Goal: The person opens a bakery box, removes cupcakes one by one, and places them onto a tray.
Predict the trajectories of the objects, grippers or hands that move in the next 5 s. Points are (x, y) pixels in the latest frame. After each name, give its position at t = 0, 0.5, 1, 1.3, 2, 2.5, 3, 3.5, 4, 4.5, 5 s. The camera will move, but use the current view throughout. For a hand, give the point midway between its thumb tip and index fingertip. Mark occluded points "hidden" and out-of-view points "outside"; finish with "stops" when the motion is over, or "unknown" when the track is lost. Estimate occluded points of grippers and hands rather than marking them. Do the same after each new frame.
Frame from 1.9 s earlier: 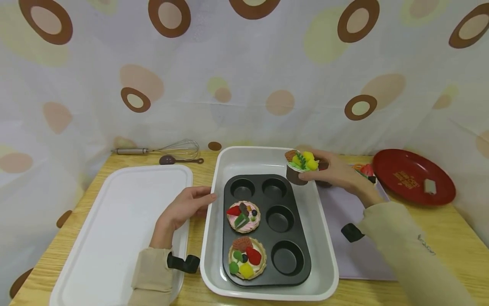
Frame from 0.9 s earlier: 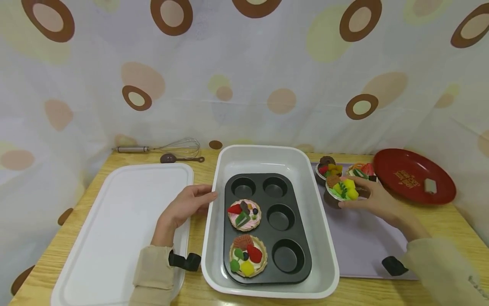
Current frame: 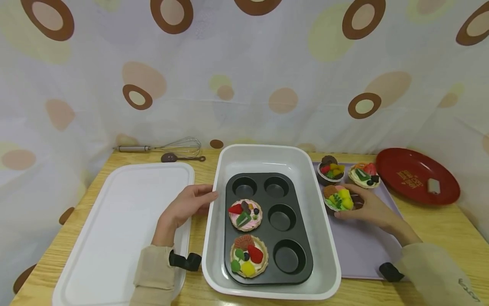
right hand: (339, 196) (347, 191) (339, 169) (305, 170) (256, 191) (259, 201) (254, 211) stops

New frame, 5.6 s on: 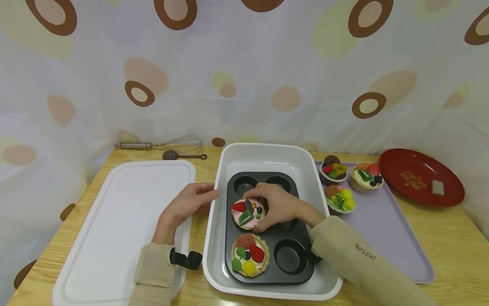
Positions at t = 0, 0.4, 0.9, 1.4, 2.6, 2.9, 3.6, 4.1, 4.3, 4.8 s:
pink-frosted cupcake with strawberry: (248, 214) (248, 214) (248, 213) (250, 199) (276, 182) (294, 181) (361, 189) (382, 202) (379, 207) (377, 209)
right hand: (253, 211) (253, 211) (253, 211) (253, 196) (279, 179) (297, 178) (363, 183) (381, 196) (380, 201) (379, 204)

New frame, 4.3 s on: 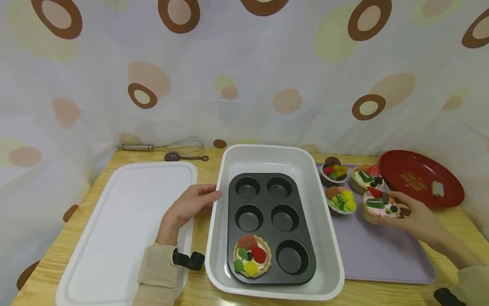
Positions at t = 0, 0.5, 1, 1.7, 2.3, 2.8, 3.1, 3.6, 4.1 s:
right hand: (380, 202) (379, 205) (387, 197) (344, 169) (268, 185) (248, 213) (251, 223) (254, 236) (256, 249)

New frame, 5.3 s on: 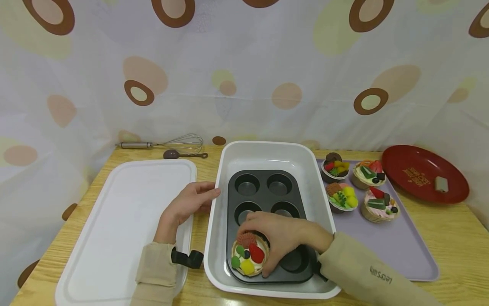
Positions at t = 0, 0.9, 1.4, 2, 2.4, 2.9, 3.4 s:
cream-frosted cupcake with red, yellow and green fruit: (250, 254) (247, 249) (251, 224) (296, 203) (331, 211) (359, 222) (356, 239)
right hand: (254, 253) (250, 247) (253, 217) (298, 196) (332, 204) (359, 214) (355, 231)

